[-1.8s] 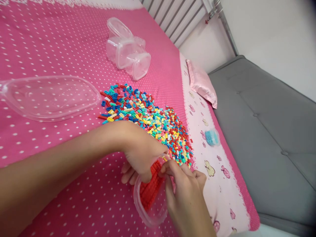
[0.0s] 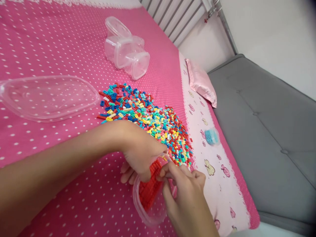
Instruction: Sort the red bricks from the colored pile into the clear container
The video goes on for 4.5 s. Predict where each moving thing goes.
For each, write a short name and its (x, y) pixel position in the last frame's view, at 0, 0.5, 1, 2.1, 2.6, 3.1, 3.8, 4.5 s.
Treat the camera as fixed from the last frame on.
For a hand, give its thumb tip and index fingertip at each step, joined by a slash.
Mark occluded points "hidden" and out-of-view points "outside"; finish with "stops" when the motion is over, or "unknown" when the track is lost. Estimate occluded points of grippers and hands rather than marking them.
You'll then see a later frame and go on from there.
clear plastic container of red bricks: (153, 190) (152, 190) (152, 190) (156, 183) (155, 174) (170, 218) (178, 219) (172, 213)
left hand: (143, 180)/(159, 176) (144, 180)/(160, 177) (144, 180)/(160, 176) (151, 183)/(161, 151) (169, 155)/(171, 153) (167, 215)/(170, 195) (166, 233)/(172, 207) (165, 234)/(172, 211)
right hand: (171, 184)/(159, 180) (170, 182)/(160, 178) (172, 182)/(161, 176) (176, 173)/(174, 156) (173, 164)/(170, 147) (172, 182)/(161, 160) (179, 181)/(169, 164) (192, 222)/(178, 214)

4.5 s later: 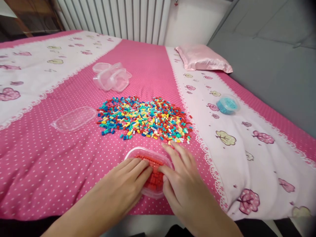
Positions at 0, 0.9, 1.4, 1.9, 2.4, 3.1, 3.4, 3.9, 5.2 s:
clear plastic container of red bricks: (151, 172) (150, 171) (147, 171) (145, 168) (144, 158) (141, 149) (142, 150) (143, 153) (141, 166)
left hand: (145, 186)/(154, 173) (142, 183)/(156, 169) (136, 192)/(138, 159) (136, 187)/(134, 157) (136, 162)/(127, 133) (133, 154)/(126, 131) (134, 156)/(128, 133) (137, 158)/(130, 135) (148, 179)/(135, 147)
right hand: (167, 177)/(158, 174) (167, 172)/(158, 171) (175, 154)/(168, 157) (193, 136)/(185, 135) (197, 128)/(189, 125) (188, 121)/(181, 116) (190, 123)/(184, 121) (190, 122)/(191, 123) (147, 160)/(139, 166)

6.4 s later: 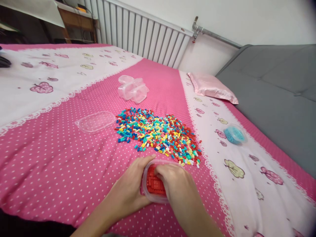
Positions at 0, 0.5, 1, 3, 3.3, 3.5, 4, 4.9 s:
clear plastic container of red bricks: (158, 181) (158, 181) (160, 180) hidden (157, 172) (162, 179) (158, 181) (159, 180)
small red brick: hidden hidden hidden (194, 132) (193, 131) (177, 152) hidden hidden
right hand: (163, 176)/(156, 181) (162, 174)/(154, 178) (167, 171)/(157, 175) (195, 132)/(193, 134) (197, 133)/(190, 133) (181, 155)/(173, 153) (165, 170)/(157, 176) (162, 173)/(156, 178)

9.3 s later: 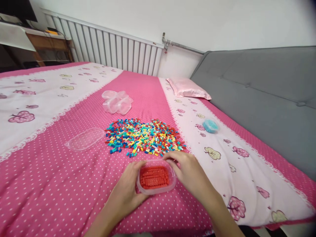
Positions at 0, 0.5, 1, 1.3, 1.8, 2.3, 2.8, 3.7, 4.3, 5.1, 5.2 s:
clear plastic container of red bricks: (156, 176) (158, 175) (158, 174) (157, 174) (157, 174) (157, 175) (157, 175) (151, 169) (151, 158) (148, 163) (148, 163)
left hand: (150, 187)/(146, 163) (156, 192)/(158, 169) (148, 184)/(158, 170) (146, 182)/(157, 171) (147, 181)/(156, 176) (147, 180)/(156, 174) (147, 181)/(156, 176) (139, 174)/(150, 168) (145, 165)/(149, 161) (149, 166)/(153, 155) (149, 166)/(152, 155)
right hand: (169, 160)/(161, 161) (171, 164)/(165, 170) (172, 173)/(162, 176) (172, 172)/(161, 177) (172, 172)/(160, 176) (171, 172)/(163, 177) (171, 171)/(163, 178) (195, 137)/(187, 133) (182, 140)/(178, 138) (152, 154)/(148, 156) (152, 153)/(148, 157)

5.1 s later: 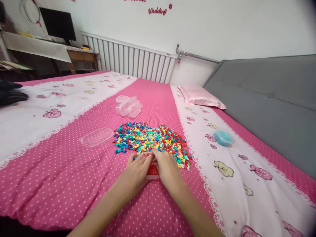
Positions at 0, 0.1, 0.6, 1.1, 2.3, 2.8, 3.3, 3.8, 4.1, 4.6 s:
left hand: (150, 170)/(155, 159) (150, 170)/(155, 160) (150, 170)/(155, 159) (154, 171)/(155, 160) (146, 171)/(154, 164) (146, 170)/(155, 162) (149, 175)/(150, 159) (144, 173)/(145, 164) (146, 174)/(147, 160) (145, 174)/(148, 160)
right hand: (154, 158)/(151, 160) (155, 158)/(151, 161) (155, 158)/(151, 162) (155, 159)/(148, 159) (164, 159)/(154, 161) (162, 158)/(154, 161) (160, 159)/(153, 162) stops

